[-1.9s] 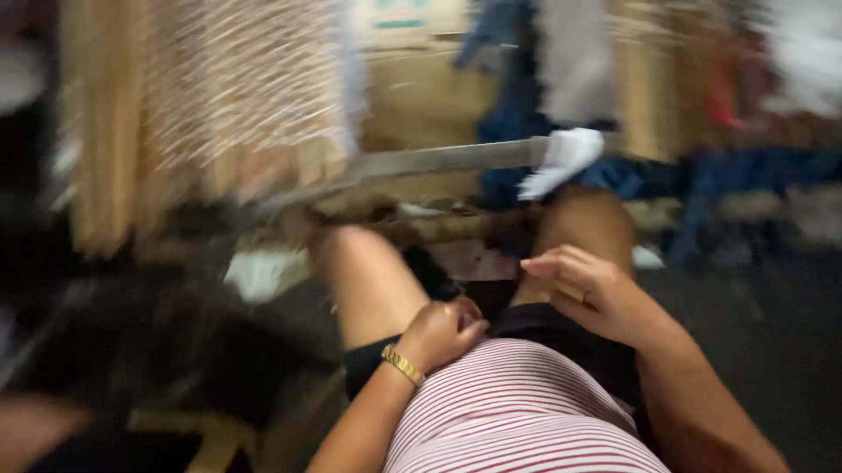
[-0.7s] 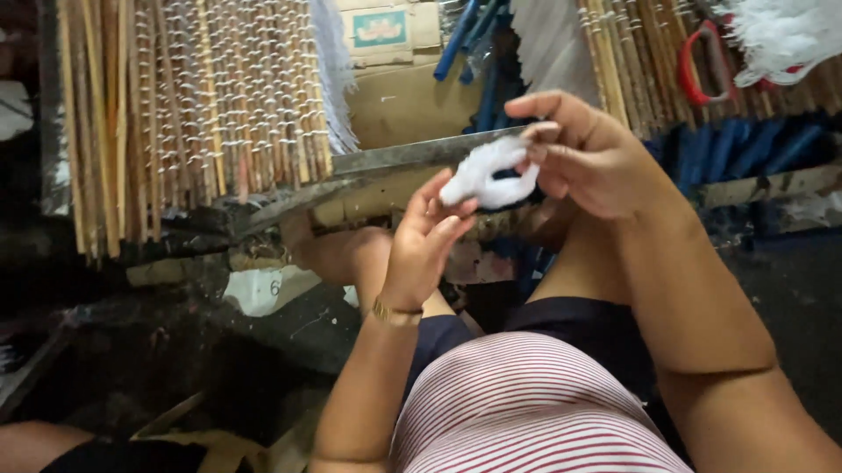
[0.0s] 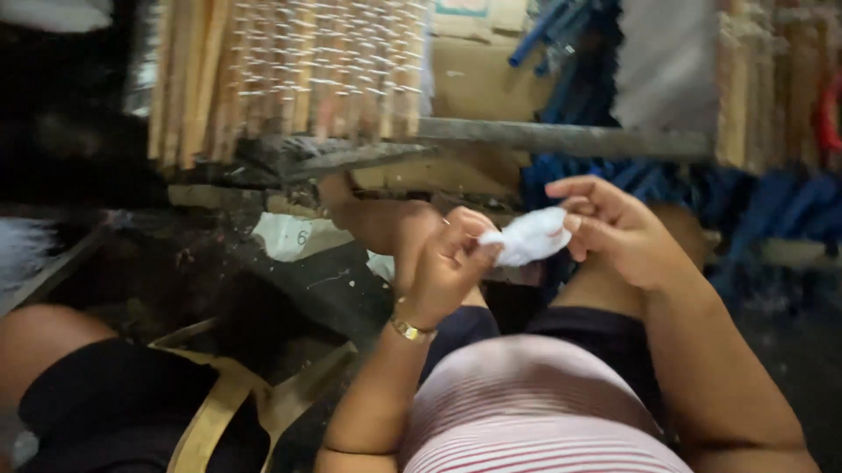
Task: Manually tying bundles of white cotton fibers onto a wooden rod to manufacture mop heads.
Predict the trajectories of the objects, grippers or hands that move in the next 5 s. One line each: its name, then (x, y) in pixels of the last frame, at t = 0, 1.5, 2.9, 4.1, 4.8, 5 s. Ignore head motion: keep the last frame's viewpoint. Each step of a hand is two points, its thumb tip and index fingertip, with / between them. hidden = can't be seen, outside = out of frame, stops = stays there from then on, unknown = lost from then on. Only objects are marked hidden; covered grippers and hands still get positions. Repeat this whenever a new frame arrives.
white cotton fiber bundle: (530, 236) (469, 280) (386, 245) (336, 249) (360, 259) (446, 268)
wooden rod: hidden hidden (552, 243) (608, 252) (630, 278) (508, 269)
left hand: (500, 245)/(494, 236) (478, 279)/(483, 269) (334, 216)/(327, 210) (316, 239)/(324, 245) (313, 276)/(333, 261) (463, 274)/(487, 253)
right hand: (567, 224)/(552, 189) (258, 91)/(262, 82) (686, 269)/(671, 249) (702, 267)/(718, 241) (688, 287)/(658, 268) (575, 282)/(573, 274)

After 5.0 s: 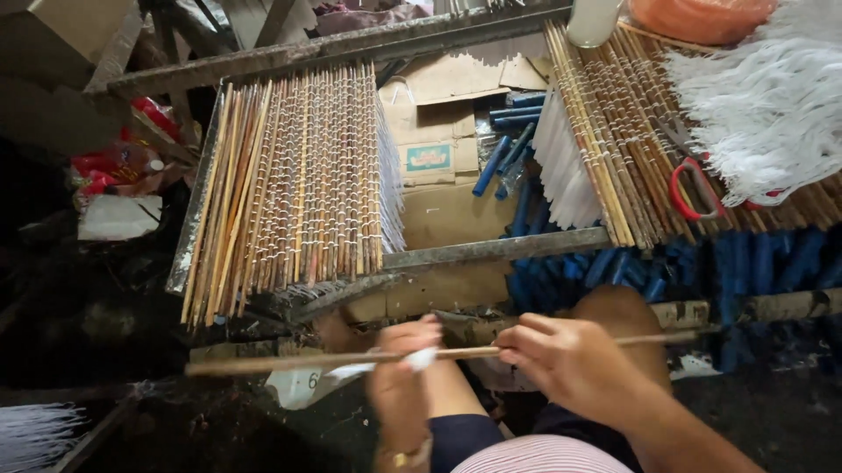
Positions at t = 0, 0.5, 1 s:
white cotton fiber bundle: (401, 363) (547, 345) (492, 343)
wooden rod: (447, 353) (565, 334) (433, 337)
left hand: (406, 362)/(427, 344) (444, 346)/(462, 341) (495, 338)/(504, 326)
right hand: (505, 356)/(505, 351) (533, 351)/(530, 337) (510, 331)/(499, 321)

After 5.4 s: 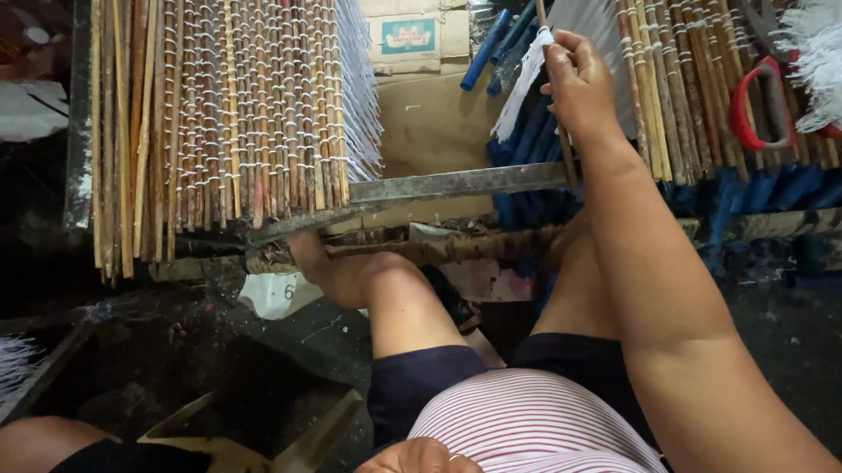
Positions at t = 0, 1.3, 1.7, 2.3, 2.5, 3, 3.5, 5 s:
wooden rod: (547, 42) (546, 51) (547, 52) (548, 51) (548, 53) (548, 56) (550, 63) (549, 67)

